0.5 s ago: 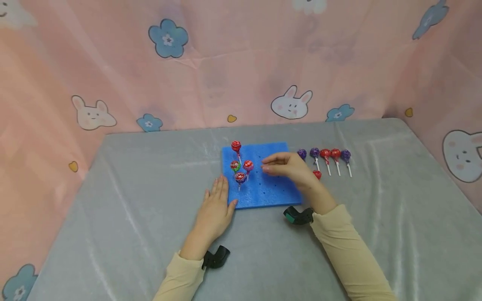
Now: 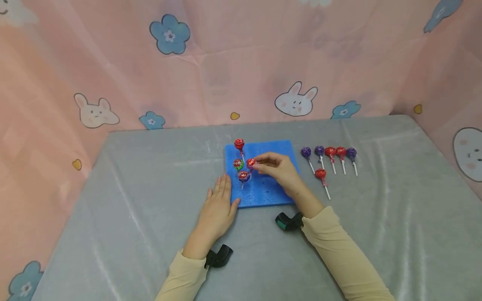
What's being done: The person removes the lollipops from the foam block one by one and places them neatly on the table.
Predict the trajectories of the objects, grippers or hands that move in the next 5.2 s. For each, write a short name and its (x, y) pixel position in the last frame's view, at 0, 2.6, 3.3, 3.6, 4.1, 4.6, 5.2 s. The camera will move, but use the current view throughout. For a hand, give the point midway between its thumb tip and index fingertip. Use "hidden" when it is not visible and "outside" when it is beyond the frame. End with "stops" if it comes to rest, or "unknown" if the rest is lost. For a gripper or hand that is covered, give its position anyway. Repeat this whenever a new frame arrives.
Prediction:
pink lollipop: (252, 164) (286, 158) (300, 156) (316, 152) (339, 147) (341, 150) (335, 162)
right hand: (261, 164) (293, 158) (310, 156) (327, 151) (348, 148) (351, 149) (343, 159)

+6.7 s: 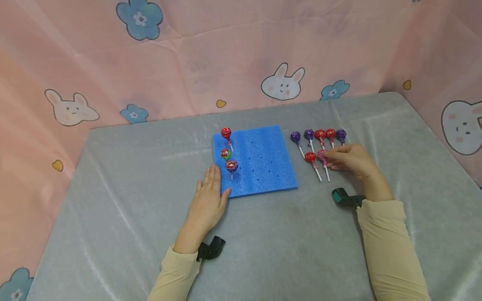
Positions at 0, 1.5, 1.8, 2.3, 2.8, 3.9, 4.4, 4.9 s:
right hand: (328, 154) (329, 153) (330, 153) (331, 153) (331, 149) (291, 157) (257, 161) (243, 171)

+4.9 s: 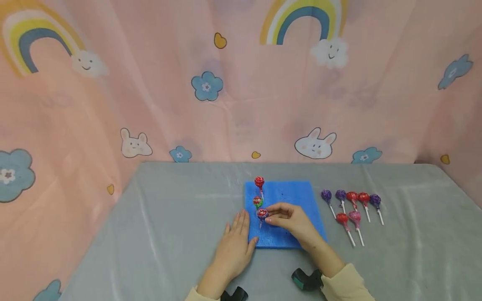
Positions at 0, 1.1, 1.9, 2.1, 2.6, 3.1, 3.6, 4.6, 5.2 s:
purple lollipop: (263, 215) (263, 216) (263, 215) (262, 216) (262, 214) (262, 214) (265, 211) hidden (322, 192)

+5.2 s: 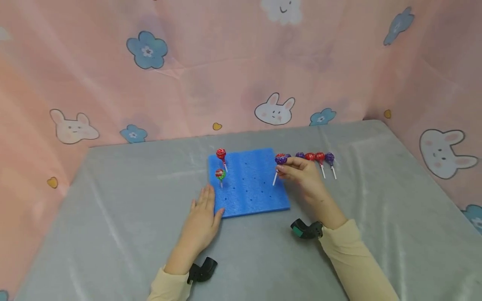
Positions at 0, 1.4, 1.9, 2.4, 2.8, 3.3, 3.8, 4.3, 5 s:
purple lollipop: (281, 161) (324, 171) (320, 173) stops
right hand: (286, 167) (328, 177) (326, 178) (327, 179) (328, 178) (329, 179) (328, 180) (331, 176) (302, 169)

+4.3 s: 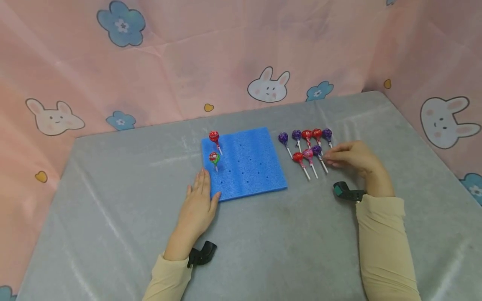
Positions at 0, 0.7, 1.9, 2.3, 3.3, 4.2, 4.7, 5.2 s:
red lollipop: (215, 137) (215, 137) (215, 137) (214, 138) hidden hidden (301, 139) (328, 138)
right hand: (328, 155) (298, 150) (231, 140) (226, 143) unknown

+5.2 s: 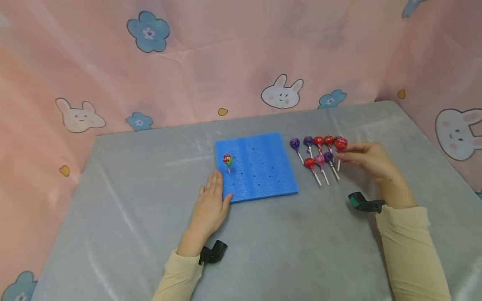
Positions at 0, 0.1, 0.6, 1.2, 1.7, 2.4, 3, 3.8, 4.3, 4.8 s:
red lollipop: (340, 145) (343, 147) (342, 155) (339, 160) stops
right hand: (344, 154) (346, 156) (346, 164) (346, 167) (345, 167) (345, 168) (345, 158) (291, 153) (260, 158) (241, 158)

